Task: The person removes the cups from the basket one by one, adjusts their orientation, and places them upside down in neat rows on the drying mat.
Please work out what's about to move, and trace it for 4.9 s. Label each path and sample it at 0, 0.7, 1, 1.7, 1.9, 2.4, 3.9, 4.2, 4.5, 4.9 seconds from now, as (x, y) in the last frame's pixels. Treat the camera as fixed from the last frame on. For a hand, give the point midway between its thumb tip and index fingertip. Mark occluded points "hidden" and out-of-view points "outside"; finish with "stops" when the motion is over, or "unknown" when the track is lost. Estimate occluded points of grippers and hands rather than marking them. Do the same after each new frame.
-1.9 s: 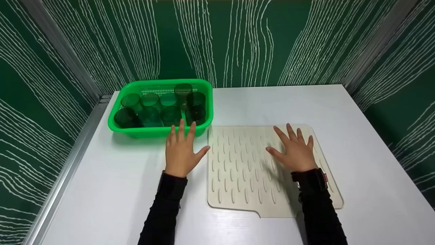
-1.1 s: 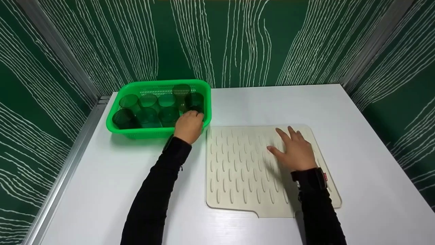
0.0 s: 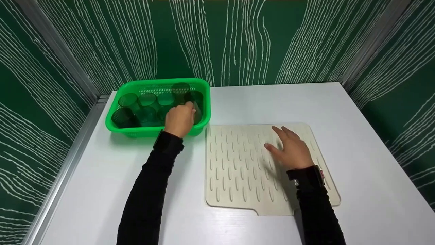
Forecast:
amber translucent cup: (194, 113) (221, 128) (239, 139) (243, 143) (242, 143) (242, 139) (224, 134) (225, 134) (224, 134) (226, 131)
left hand: (204, 110) (221, 127) (237, 138) (242, 143) (241, 144) (219, 135) (205, 135) (207, 135) stops
right hand: (278, 136) (274, 129) (263, 135) (257, 136) (256, 136) (256, 131) (226, 124) (225, 124) (224, 123) (235, 120)

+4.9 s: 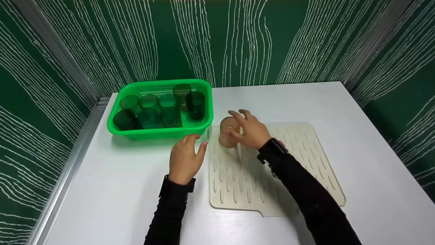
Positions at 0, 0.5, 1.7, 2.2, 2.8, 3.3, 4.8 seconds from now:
amber translucent cup: (171, 117) (171, 117) (171, 117) hidden hidden (168, 111) (244, 145)
right hand: (237, 121) (269, 124) (273, 139) (271, 140) (270, 141) (270, 140) (257, 141)

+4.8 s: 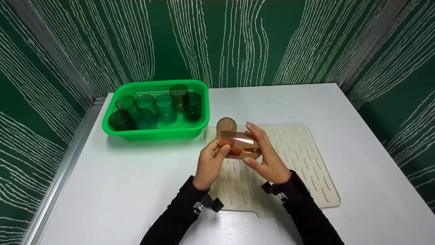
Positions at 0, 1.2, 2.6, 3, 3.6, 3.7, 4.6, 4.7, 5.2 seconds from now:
amber translucent cup: (240, 145) (251, 141) (263, 134) stops
left hand: (240, 144) (232, 145) (209, 142) stops
right hand: (253, 141) (262, 138) (266, 126) (265, 126) (262, 124) (262, 124) (269, 120) (270, 123) (274, 131)

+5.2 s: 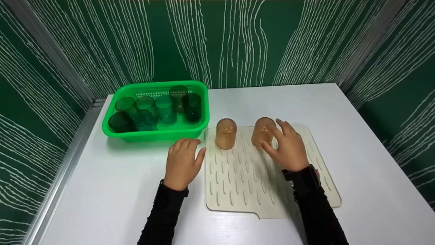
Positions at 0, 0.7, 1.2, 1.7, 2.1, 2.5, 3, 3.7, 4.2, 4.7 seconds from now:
dark gray translucent cup: (192, 108) (192, 108) (192, 108) (192, 108) (192, 108) (193, 105) (191, 109) (189, 105) (206, 113) (229, 139)
left hand: (211, 144) (208, 140) (212, 115) (209, 104) (209, 106) (205, 112) (203, 113) (201, 103) (209, 110) (228, 133)
right hand: (274, 132) (280, 133) (283, 132) (285, 133) (284, 134) (284, 135) (283, 135) (282, 133) (278, 132) (270, 134)

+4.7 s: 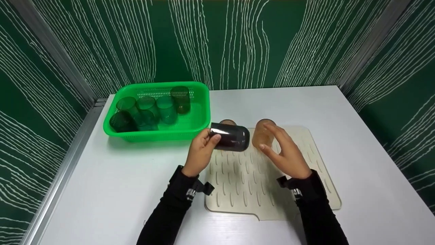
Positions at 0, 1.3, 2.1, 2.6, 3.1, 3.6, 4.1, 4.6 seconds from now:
dark gray translucent cup: (230, 137) (246, 149) (280, 133) (304, 118) (298, 135) stops
left hand: (229, 133) (243, 148) (208, 140) (206, 140) (209, 141) stops
right hand: (271, 135) (259, 144) (294, 126) (317, 110) (304, 126) (304, 127) (302, 126) (301, 124)

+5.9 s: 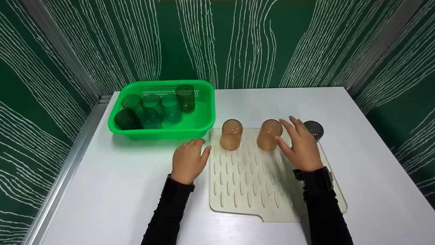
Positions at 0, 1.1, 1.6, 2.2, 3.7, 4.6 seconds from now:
teal translucent cup: (171, 108) (171, 108) hidden hidden (170, 94) (221, 125)
left hand: (216, 143) (209, 126) (198, 104) (191, 106) (188, 98) (222, 128)
right hand: (287, 128) (289, 130) (290, 132) (291, 132) (290, 132) (278, 137)

